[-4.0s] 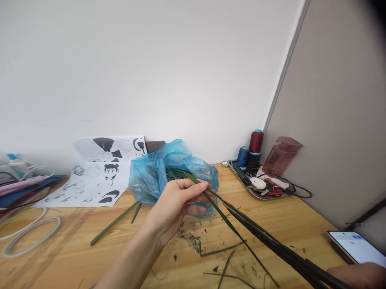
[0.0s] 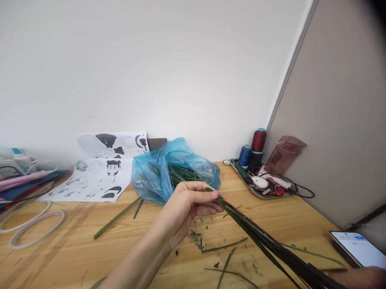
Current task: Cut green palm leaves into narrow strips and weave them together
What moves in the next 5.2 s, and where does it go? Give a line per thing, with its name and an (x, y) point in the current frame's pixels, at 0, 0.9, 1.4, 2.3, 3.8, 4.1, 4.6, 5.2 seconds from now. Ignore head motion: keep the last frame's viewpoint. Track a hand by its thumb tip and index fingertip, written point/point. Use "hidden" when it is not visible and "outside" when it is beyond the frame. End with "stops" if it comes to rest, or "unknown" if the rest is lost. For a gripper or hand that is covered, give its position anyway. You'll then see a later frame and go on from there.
black-handled scissors: hidden hidden (276, 208) (275, 217) stops
green palm leaf split into strips: (238, 221) (237, 225) (204, 166) (241, 186) (240, 209) (234, 212) (234, 211) (236, 198)
left hand: (222, 193)/(220, 196) (219, 201)/(223, 199) (191, 167)/(191, 168) (240, 214)/(236, 213) (235, 216)/(236, 222) (235, 211)/(237, 217) (237, 214)/(240, 216) (233, 206)/(230, 210)

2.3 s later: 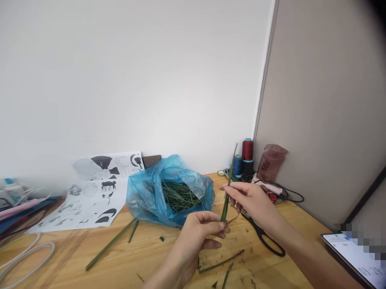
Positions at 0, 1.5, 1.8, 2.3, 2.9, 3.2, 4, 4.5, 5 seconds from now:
green palm leaf split into strips: (227, 197) (227, 221) (222, 224) (222, 223) (222, 210) (221, 202) (232, 209) (227, 206) (223, 201)
left hand: (227, 225)/(225, 225) (224, 228)/(225, 234) (222, 223)/(225, 229) (224, 226)/(228, 227) (220, 218)/(219, 222) (216, 209)/(216, 214) (227, 217)/(230, 222) (228, 222)/(222, 221) (220, 220)/(217, 221)
right hand: (226, 187)/(223, 197) (230, 205)/(219, 201) (229, 223)/(231, 231) (231, 223)/(234, 232) (234, 208)/(228, 211) (233, 196)/(233, 190) (228, 208)/(226, 213) (229, 199)/(227, 203) (244, 188)/(236, 180)

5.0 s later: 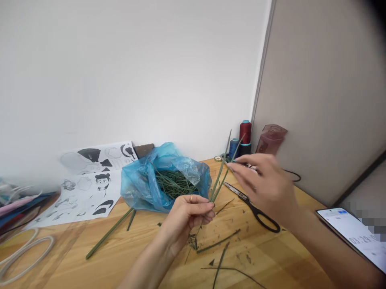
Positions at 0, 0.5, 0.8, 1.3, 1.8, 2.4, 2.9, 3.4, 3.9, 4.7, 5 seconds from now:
green palm leaf split into strips: (217, 186) (214, 182) (221, 187) (228, 194) (217, 192) (219, 196) (218, 194) (220, 191) (224, 202) (222, 190) (227, 199)
left hand: (215, 206)/(212, 207) (216, 201)/(211, 204) (221, 206)/(216, 208) (224, 210)/(220, 212) (216, 205)/(212, 200) (218, 206)/(215, 203) (216, 205)/(214, 203) (217, 208)/(215, 206) (225, 216)/(222, 214) (220, 204)/(215, 204) (225, 209)/(220, 185)
right hand: (240, 172)/(231, 164) (235, 174)/(232, 175) (235, 174)/(228, 172) (231, 179)/(227, 175) (237, 193)/(229, 199) (230, 186)/(222, 185) (229, 182)/(223, 185) (227, 182)/(225, 183) (226, 180)/(223, 182) (224, 184)/(223, 187) (223, 191)/(223, 191)

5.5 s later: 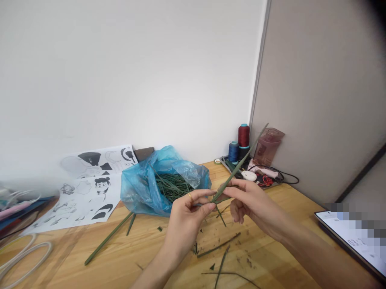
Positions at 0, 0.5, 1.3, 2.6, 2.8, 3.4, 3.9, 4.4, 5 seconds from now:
green palm leaf split into strips: (221, 193) (217, 192) (223, 206) (229, 226) (228, 221) (208, 189) (204, 190) (206, 189) (194, 190)
left hand: (216, 203)/(215, 193) (216, 202)/(213, 195) (222, 212)/(223, 201) (232, 223)/(230, 221) (230, 218)/(228, 223) (204, 191)/(202, 189) (201, 193)/(199, 190) (206, 196)/(200, 188) (194, 189)/(188, 182)
right hand: (223, 188)/(218, 192) (221, 196)/(217, 197) (231, 194)/(226, 187) (223, 200)/(217, 190) (223, 199)/(218, 188) (215, 198)/(216, 200) (209, 210)/(216, 225) (211, 208)/(216, 225) (210, 236)/(215, 254)

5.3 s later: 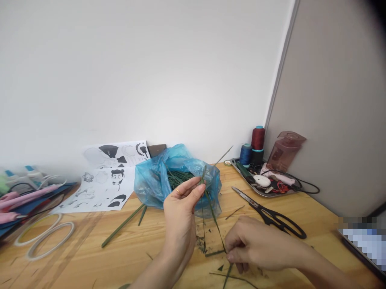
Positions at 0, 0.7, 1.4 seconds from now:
green palm leaf split into strips: (207, 189) (219, 211) (230, 206)
left hand: (205, 185)/(198, 178) (219, 196)/(213, 187) (234, 208)/(223, 193)
right hand: (233, 258)/(241, 275) (223, 218)/(229, 240) (237, 197)/(243, 214)

